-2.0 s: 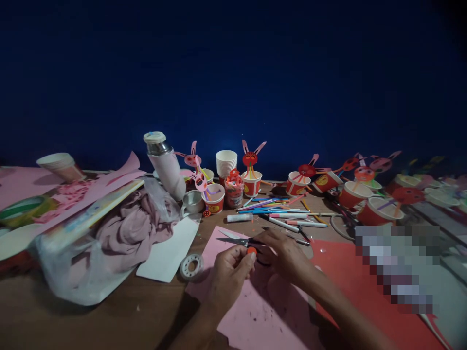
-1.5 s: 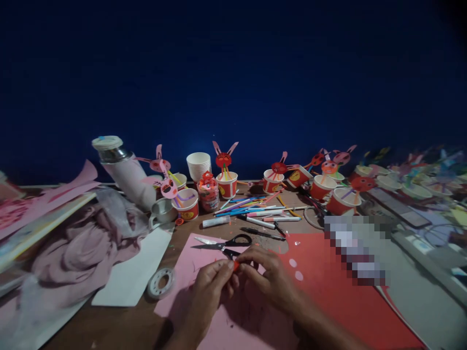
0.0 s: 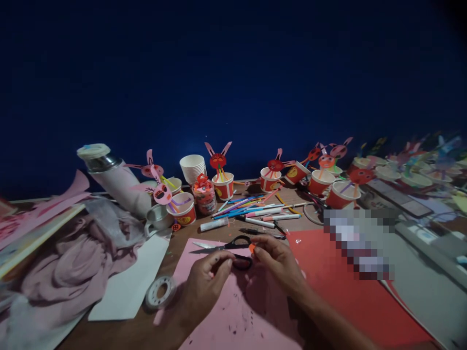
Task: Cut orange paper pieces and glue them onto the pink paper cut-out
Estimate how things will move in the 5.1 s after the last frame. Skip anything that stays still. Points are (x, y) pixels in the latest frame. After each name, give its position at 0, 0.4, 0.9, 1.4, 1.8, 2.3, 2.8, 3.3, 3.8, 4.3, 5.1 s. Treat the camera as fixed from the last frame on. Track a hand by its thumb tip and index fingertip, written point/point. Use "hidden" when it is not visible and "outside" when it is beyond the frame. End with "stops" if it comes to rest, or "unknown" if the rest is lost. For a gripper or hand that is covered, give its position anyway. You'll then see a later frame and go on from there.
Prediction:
black-handled scissors: (225, 248) (225, 248) (225, 248) (225, 248) (225, 248) (225, 248) (223, 253) (225, 253) (241, 236) (239, 239) (238, 243)
small orange paper circle: (252, 249) (237, 273) (237, 275) (226, 269) (231, 305) stops
left hand: (232, 261)/(237, 260) (231, 273)/(235, 272) (235, 278)/(238, 284) (217, 267)/(222, 277) (222, 294)/(227, 306) (227, 299)/(227, 310) (226, 277)/(221, 294) (219, 270)/(223, 272) (224, 277)/(228, 282) (223, 271)/(229, 269) (219, 283)/(221, 288)
right hand: (254, 248)/(248, 242) (241, 273)/(239, 271) (242, 276)/(238, 275) (249, 256)/(245, 260) (250, 258)/(246, 263) (252, 253)/(248, 257) (237, 263)/(235, 261) (239, 257)/(238, 259) (256, 244)/(254, 245) (254, 246)/(253, 246) (253, 248)/(251, 249)

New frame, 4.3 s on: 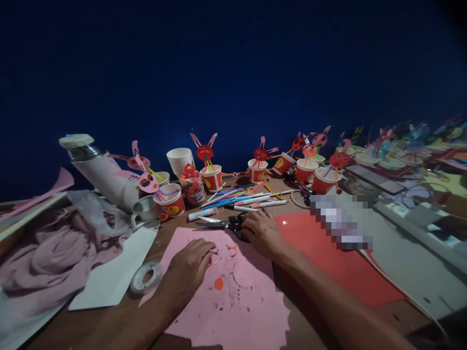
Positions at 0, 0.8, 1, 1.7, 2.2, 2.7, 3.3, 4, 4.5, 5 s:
orange paper scraps: (211, 259) (205, 263) (207, 263) (200, 254) (208, 254) (216, 256) (223, 263) (221, 260) (218, 266) (210, 251)
left hand: (210, 251)/(217, 250) (206, 262)/(209, 268) (211, 262)/(214, 265) (198, 247)/(201, 250) (205, 251)/(210, 246) (217, 260)/(220, 248) (223, 260)/(226, 258) (218, 261)/(221, 264) (219, 261)/(215, 265) (207, 248)/(207, 249)
right hand: (242, 229)/(241, 230) (241, 231)/(239, 232) (240, 230)/(238, 232) (233, 240)/(232, 245) (233, 244)/(233, 249) (222, 258)/(215, 263) (228, 258)/(225, 250) (229, 254)/(228, 262) (222, 266)/(223, 269) (229, 261)/(222, 247)

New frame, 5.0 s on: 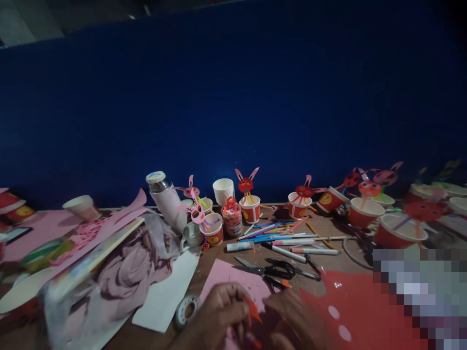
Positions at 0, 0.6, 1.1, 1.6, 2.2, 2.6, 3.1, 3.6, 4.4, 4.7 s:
black-handled scissors: (264, 272) (264, 272) (264, 272) (264, 272) (264, 272) (264, 272) (264, 274) (275, 259) (293, 238) (291, 238)
orange paper scraps: (252, 310) (232, 203) hidden hidden hidden hidden hidden hidden hidden hidden
large pink paper sheet: (239, 306) (239, 306) (239, 306) (239, 306) outside outside outside outside outside outside
left hand: (250, 306)/(249, 305) (230, 204)/(232, 207) (238, 261)/(240, 265) (220, 288)/(226, 285) (229, 290)/(232, 292) (234, 279)/(229, 273) (235, 281)/(228, 274) (239, 288)/(234, 277) (285, 281)/(289, 285) (287, 283)/(288, 283)
right hand: (274, 333)/(265, 310) (290, 293)/(284, 282) (290, 286)/(287, 289) (273, 304)/(272, 312) (278, 294)/(277, 301) (292, 273)/(288, 273) (280, 288)/(276, 282) (293, 271)/(290, 272) (311, 258)/(308, 257) (310, 258)/(307, 257)

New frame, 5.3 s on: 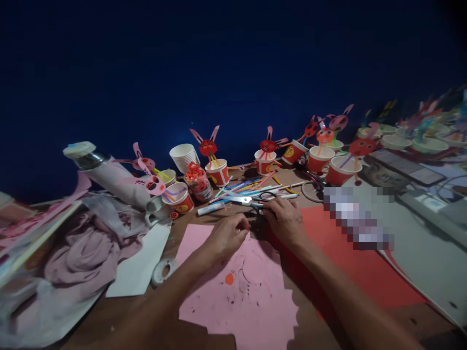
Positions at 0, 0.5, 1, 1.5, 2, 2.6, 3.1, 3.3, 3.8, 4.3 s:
black-handled scissors: (252, 202) (244, 214) stops
small orange paper circle: hidden hidden hidden (226, 251) (230, 251) (229, 252) (239, 233) (235, 235) (230, 252) (231, 255)
left hand: (243, 231)/(247, 233) (222, 247)/(228, 249) (217, 242)/(222, 247) (225, 247)/(228, 255) (230, 251)/(232, 257) (227, 251)/(227, 261) (213, 244)/(220, 243) (209, 240)/(215, 238) (226, 251)/(229, 255) (228, 254)/(228, 263)
right hand: (264, 208)/(262, 209) (255, 215)/(254, 218) (255, 216)/(251, 218) (234, 249)/(232, 253) (240, 250)/(238, 253) (238, 253)/(236, 253) (243, 232)/(244, 240) (243, 233)/(245, 242) (236, 248)/(237, 257) (238, 253)/(233, 256)

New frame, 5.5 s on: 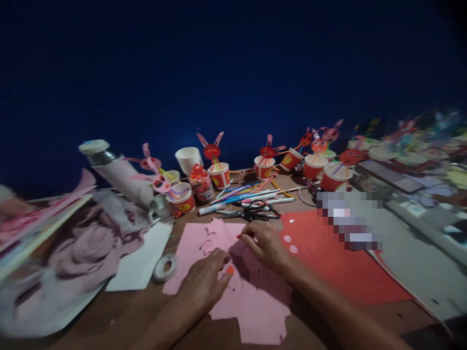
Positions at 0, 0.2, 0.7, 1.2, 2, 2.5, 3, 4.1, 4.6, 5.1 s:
small orange paper circle: (230, 270) (230, 270) (230, 271) (226, 251) (223, 250) (224, 248) (228, 251) (221, 249) stops
small orange paper circle: (239, 237) (237, 239) (237, 239) (237, 238) (234, 246) (232, 243) (231, 249) (254, 221) hidden hidden
left hand: (227, 271)/(230, 266) (226, 269)/(229, 266) (224, 269)/(229, 269) (224, 252)/(222, 249) (222, 245)/(222, 245) (225, 249)/(227, 242) (229, 248)/(229, 257) (223, 246)/(223, 245) (220, 246)/(222, 242) (218, 245)/(220, 247)
right hand: (243, 235)/(241, 240) (242, 236)/(240, 241) (243, 237)/(241, 243) (239, 236)/(241, 240) (238, 247)/(239, 250) (233, 244)/(239, 253) (236, 251)/(238, 262) (257, 219)/(254, 223) (257, 234)/(252, 239) (253, 235)/(250, 239)

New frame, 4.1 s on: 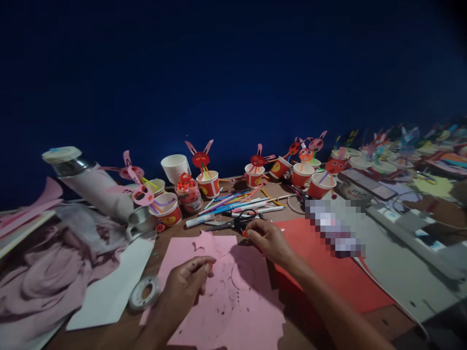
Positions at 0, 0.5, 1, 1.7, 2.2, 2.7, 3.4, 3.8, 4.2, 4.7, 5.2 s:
small orange paper circle: (210, 266) (209, 264) (208, 264) (215, 271) (214, 273) hidden hidden hidden (247, 267) (244, 266) hidden
small orange paper circle: (245, 233) hidden hidden hidden hidden hidden (243, 256) (243, 256) hidden hidden hidden
round pink paper cut-out: (243, 272) (243, 272) (243, 272) (241, 278) (228, 271) (224, 274) (246, 228) (266, 210) (265, 211) (254, 220) (251, 225)
left hand: (212, 264)/(213, 261) (210, 264)/(211, 258) (207, 263)/(209, 264) (214, 270)/(218, 266) (217, 270)/(217, 268) (221, 268)/(216, 279) (205, 260)/(210, 257) (235, 266)/(240, 265) (245, 261)/(253, 258) (239, 258)/(244, 259) (238, 261)/(241, 263)
right hand: (248, 231)/(245, 236) (249, 247)/(243, 252) (244, 248)/(241, 252) (239, 267)/(238, 270) (238, 259)/(236, 263) (231, 259)/(234, 265) (253, 226)/(254, 234) (274, 210)/(273, 217) (275, 211)/(272, 218) (263, 219)/(262, 226) (260, 223)/(258, 228)

